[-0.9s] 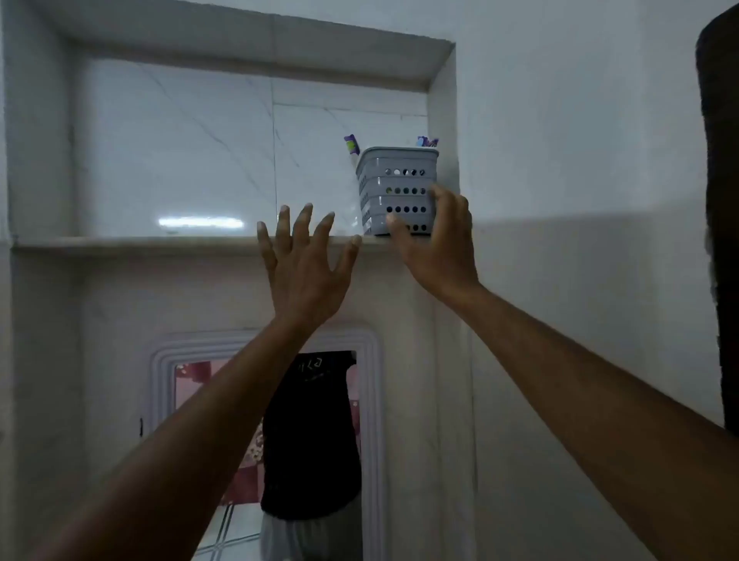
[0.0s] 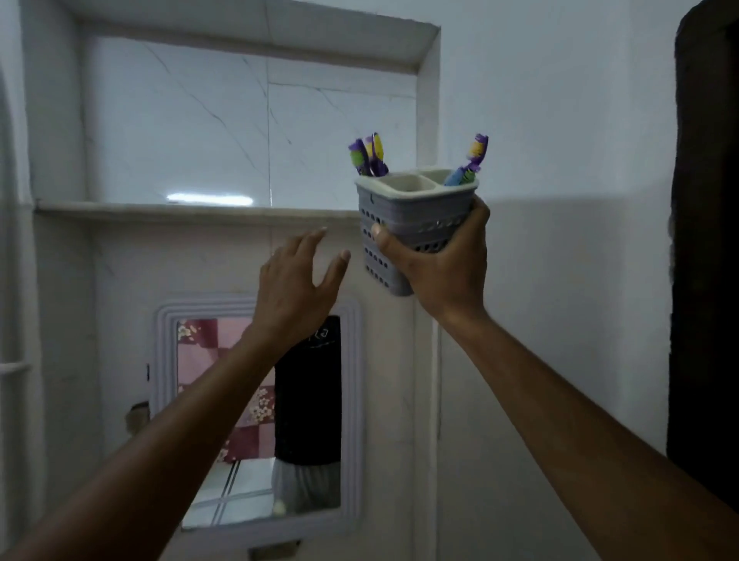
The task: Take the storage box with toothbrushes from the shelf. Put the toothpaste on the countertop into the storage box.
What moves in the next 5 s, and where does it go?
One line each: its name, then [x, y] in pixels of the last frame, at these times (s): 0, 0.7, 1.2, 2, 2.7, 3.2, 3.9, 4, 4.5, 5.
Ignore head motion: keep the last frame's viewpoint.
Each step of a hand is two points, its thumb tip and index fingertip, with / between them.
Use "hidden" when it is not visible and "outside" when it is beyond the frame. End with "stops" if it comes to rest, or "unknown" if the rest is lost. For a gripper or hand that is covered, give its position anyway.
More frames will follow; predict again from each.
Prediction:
gray perforated storage box with toothbrushes: [413, 229] outside outside outside outside outside outside outside outside outside
left hand: [344, 253]/[323, 228] outside outside outside outside outside outside outside outside outside
right hand: [377, 229]/[456, 190] outside outside outside outside outside outside outside outside outside

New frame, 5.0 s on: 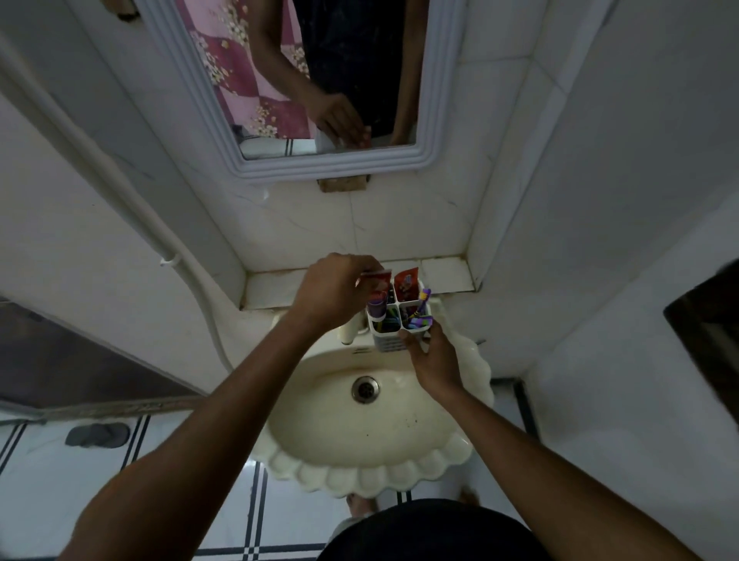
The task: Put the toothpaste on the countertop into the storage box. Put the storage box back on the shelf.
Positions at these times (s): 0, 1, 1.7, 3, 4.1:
purple and red toothpaste tube with white cap: [376, 293] [392, 323] [392, 311] stops
left hand: [370, 276]/[381, 271] [385, 308]/[380, 310] [362, 274]/[359, 270] unknown
right hand: [402, 327]/[411, 320] [405, 332]/[414, 319] [375, 329]/[424, 300] unknown

